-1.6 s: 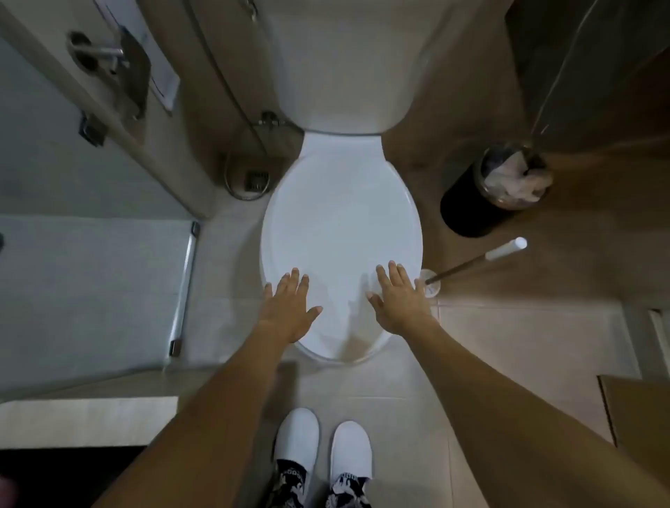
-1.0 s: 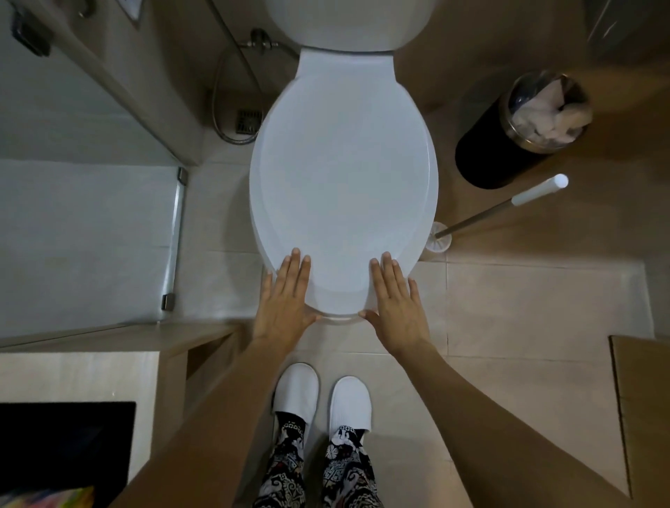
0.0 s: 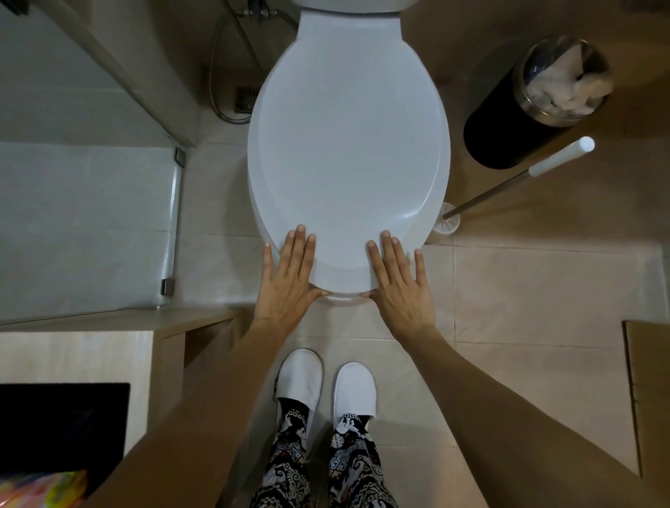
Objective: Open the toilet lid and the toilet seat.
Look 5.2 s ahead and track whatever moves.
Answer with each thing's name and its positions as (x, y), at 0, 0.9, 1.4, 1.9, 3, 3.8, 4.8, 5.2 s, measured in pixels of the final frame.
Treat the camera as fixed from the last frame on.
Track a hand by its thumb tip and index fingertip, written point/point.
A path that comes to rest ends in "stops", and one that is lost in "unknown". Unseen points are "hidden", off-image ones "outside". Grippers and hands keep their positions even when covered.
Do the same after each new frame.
white toilet lid: (349, 159) (364, 62) outside outside outside outside stops
left hand: (327, 287)/(306, 234) (325, 147)/(276, 117) outside outside outside outside (324, 280)/(306, 236) (320, 288)/(306, 235)
right hand: (371, 293)/(378, 240) (416, 164)/(429, 89) outside outside outside outside (372, 270)/(379, 237) (365, 291)/(376, 246)

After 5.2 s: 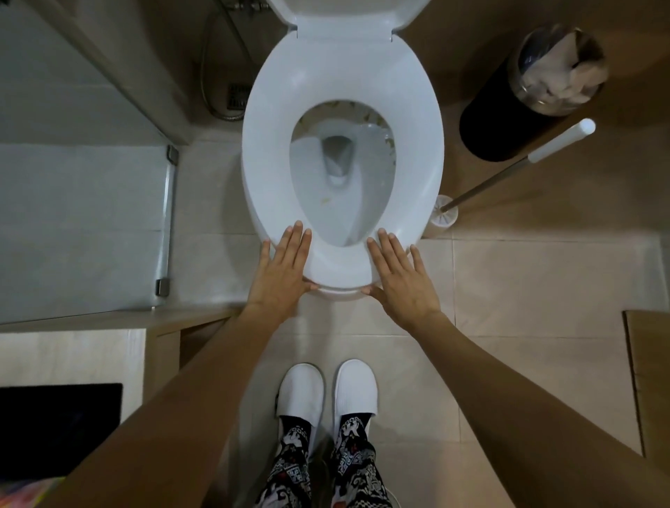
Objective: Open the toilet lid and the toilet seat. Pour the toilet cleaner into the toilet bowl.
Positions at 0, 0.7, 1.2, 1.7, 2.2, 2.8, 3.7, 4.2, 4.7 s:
white toilet seat: (342, 168) (344, 164) (348, 160) (355, 102) (353, 53) outside (357, 2) outside outside
left hand: (319, 282)/(303, 227) (316, 279)/(313, 234) (317, 266)/(310, 220) (327, 66)/(301, 42) outside outside outside unknown
right hand: (364, 284)/(374, 237) (374, 286)/(375, 241) (388, 274)/(387, 227) (449, 78)/(444, 18) outside outside outside unknown

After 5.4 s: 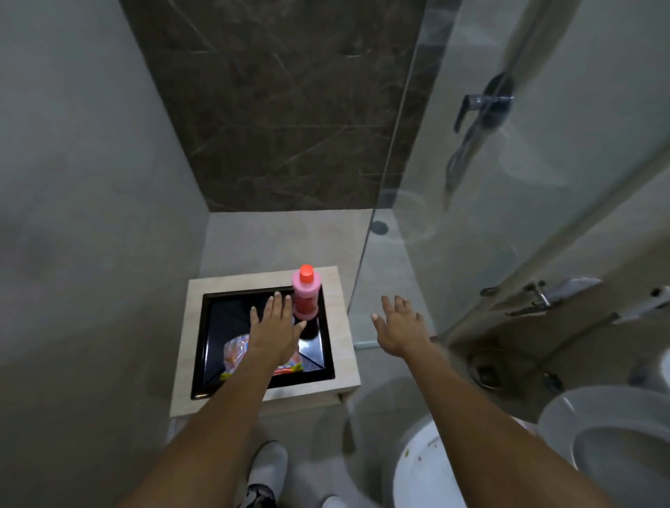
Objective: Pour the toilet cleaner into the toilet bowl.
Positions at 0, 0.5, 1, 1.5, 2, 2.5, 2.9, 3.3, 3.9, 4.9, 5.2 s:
pink toilet cleaner bottle: (306, 295) (306, 295) (306, 295) (300, 288) (280, 282) (290, 286) (317, 307) (384, 351) (503, 446) outside (502, 507)
orange bottle cap: (307, 273) (307, 273) (307, 273) (294, 270) (260, 266) (274, 269) (299, 286) (369, 321) (494, 405) (474, 440) (462, 441)
left hand: (302, 318)/(287, 293) (268, 305)/(258, 283) (305, 276)/(305, 253) (283, 276)/(295, 261) (262, 266)/(257, 261) (266, 270)/(273, 260) (293, 284)/(301, 277) (363, 321)/(374, 309) (484, 408)/(513, 402) (465, 440)/(483, 438) (455, 442)/(470, 438)
right hand: (375, 313)/(386, 293) (329, 312)/(341, 296) (326, 310)/(338, 294) (297, 303)/(315, 280) (276, 300)/(291, 277) (283, 304)/(304, 277) (308, 322)/(329, 296) (369, 367)/(398, 340) (474, 453)/(520, 430) outside (483, 500)/(515, 505)

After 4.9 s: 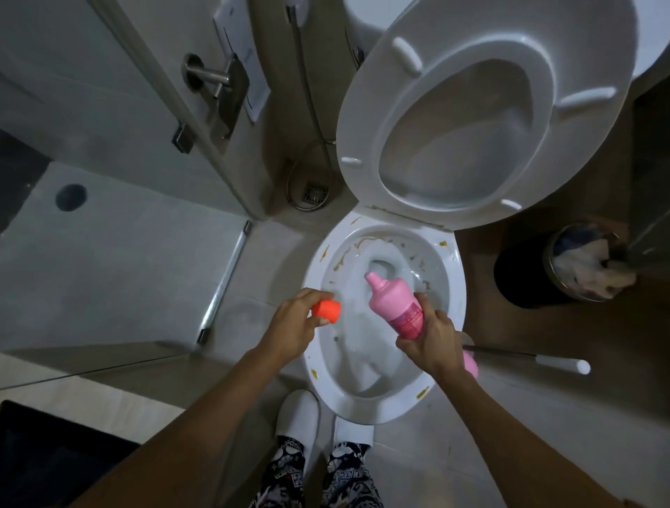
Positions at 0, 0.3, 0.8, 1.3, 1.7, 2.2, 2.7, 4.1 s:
pink toilet cleaner bottle: (410, 317) (403, 303) (395, 285) (380, 312) (392, 371) (454, 384) (479, 301) (380, 307)
orange bottle cap: (327, 310) (325, 318) (320, 315) (305, 317) (312, 314) (337, 320) (348, 317) (348, 270)
left hand: (322, 321)/(331, 297) (322, 327)/(328, 304) (315, 324)/(323, 301) (298, 326)/(306, 303) (307, 325)/(315, 300) (331, 329)/(341, 307) (343, 325)/(353, 303) (337, 275)/(359, 249)
right hand: (397, 339)/(416, 296) (389, 322)/(408, 290) (381, 302)/(399, 274) (374, 334)/(384, 299) (388, 394)/(392, 352) (444, 405)/(456, 364) (459, 322)/(479, 295) (364, 328)/(395, 279)

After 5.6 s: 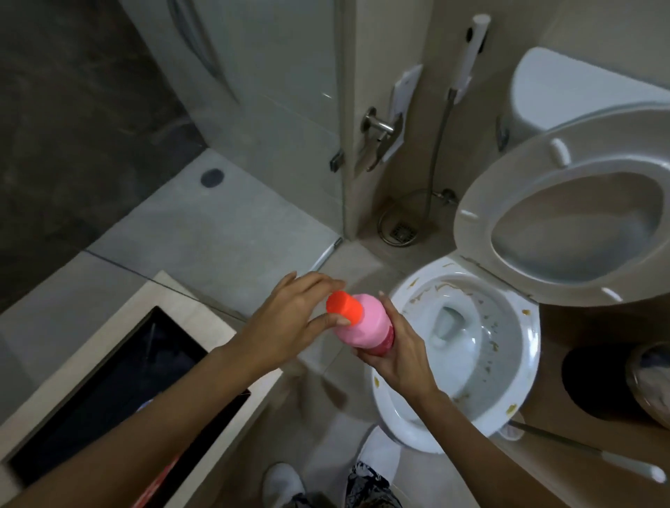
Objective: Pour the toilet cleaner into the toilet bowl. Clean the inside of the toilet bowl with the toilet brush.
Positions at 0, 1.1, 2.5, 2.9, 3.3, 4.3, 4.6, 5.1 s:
pink toilet cleaner bottle: (368, 327) (48, 387) (48, 352) (37, 367) (24, 384) hidden hidden hidden
orange bottle cap: (343, 307) (61, 357) (64, 331) (57, 330) (57, 330) hidden hidden hidden
left hand: (348, 317)/(344, 288) (38, 378)/(39, 341) (42, 337)/(41, 305) (71, 348)/(64, 316) (149, 357)/(140, 314) (568, 277)/(559, 228) (642, 291)/(652, 243) outside
right hand: (351, 351)/(379, 295) (97, 394)/(116, 331) (90, 367)/(120, 306) (119, 365)/(157, 324) (255, 341)/(275, 302) outside outside outside

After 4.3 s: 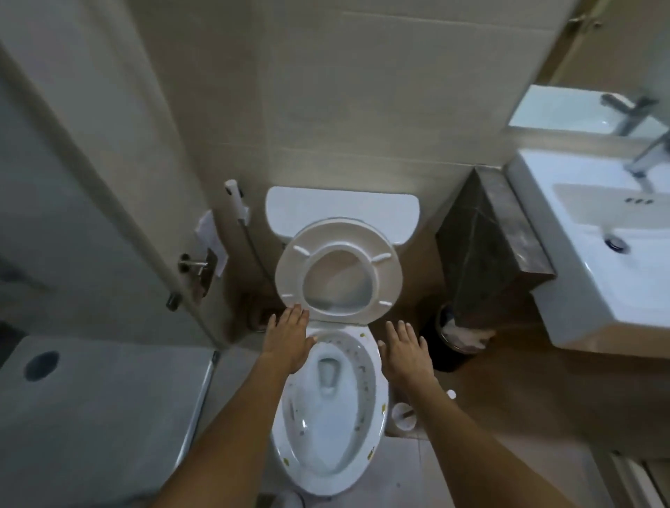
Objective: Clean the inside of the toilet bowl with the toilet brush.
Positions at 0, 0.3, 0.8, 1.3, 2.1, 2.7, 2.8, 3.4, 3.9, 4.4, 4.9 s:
toilet brush with white handle: (417, 411) (417, 411) (417, 411) (417, 411) (429, 400) (447, 385) (450, 381) (417, 385) (342, 385) (324, 404) (323, 399)
left hand: (316, 330)/(306, 303) (356, 315)/(353, 287) (399, 310)/(405, 287) (404, 287)/(415, 272) (408, 289)/(415, 271) (401, 274)/(408, 251) (397, 267)/(402, 243) (362, 250)/(367, 220) (356, 250)/(359, 218) (350, 250)/(348, 217) (353, 248)/(350, 217)
right hand: (381, 339)/(389, 318) (408, 352)/(421, 337) (429, 378)/(443, 361) (424, 389)/(430, 369) (431, 407)/(429, 408) (448, 391)/(452, 393) (459, 392)/(460, 391) (436, 408)/(441, 420) (357, 404)/(356, 410) (342, 425)/(338, 417) (339, 416)/(334, 408)

